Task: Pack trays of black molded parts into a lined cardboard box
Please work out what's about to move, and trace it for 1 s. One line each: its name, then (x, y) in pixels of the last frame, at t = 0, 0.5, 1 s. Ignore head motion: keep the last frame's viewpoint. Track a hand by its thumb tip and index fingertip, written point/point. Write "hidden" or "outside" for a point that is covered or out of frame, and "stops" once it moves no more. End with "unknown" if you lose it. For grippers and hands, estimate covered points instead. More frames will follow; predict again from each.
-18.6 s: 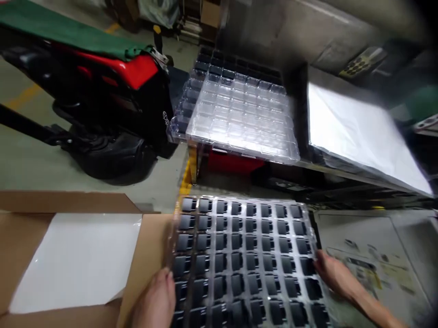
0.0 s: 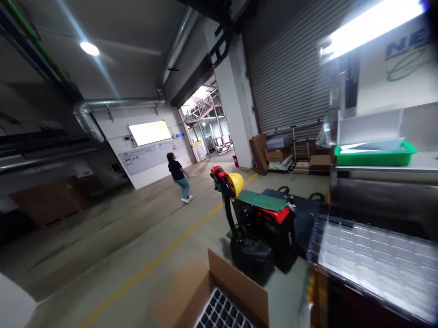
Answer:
right hand: (256, 270)/(253, 267) outside unknown

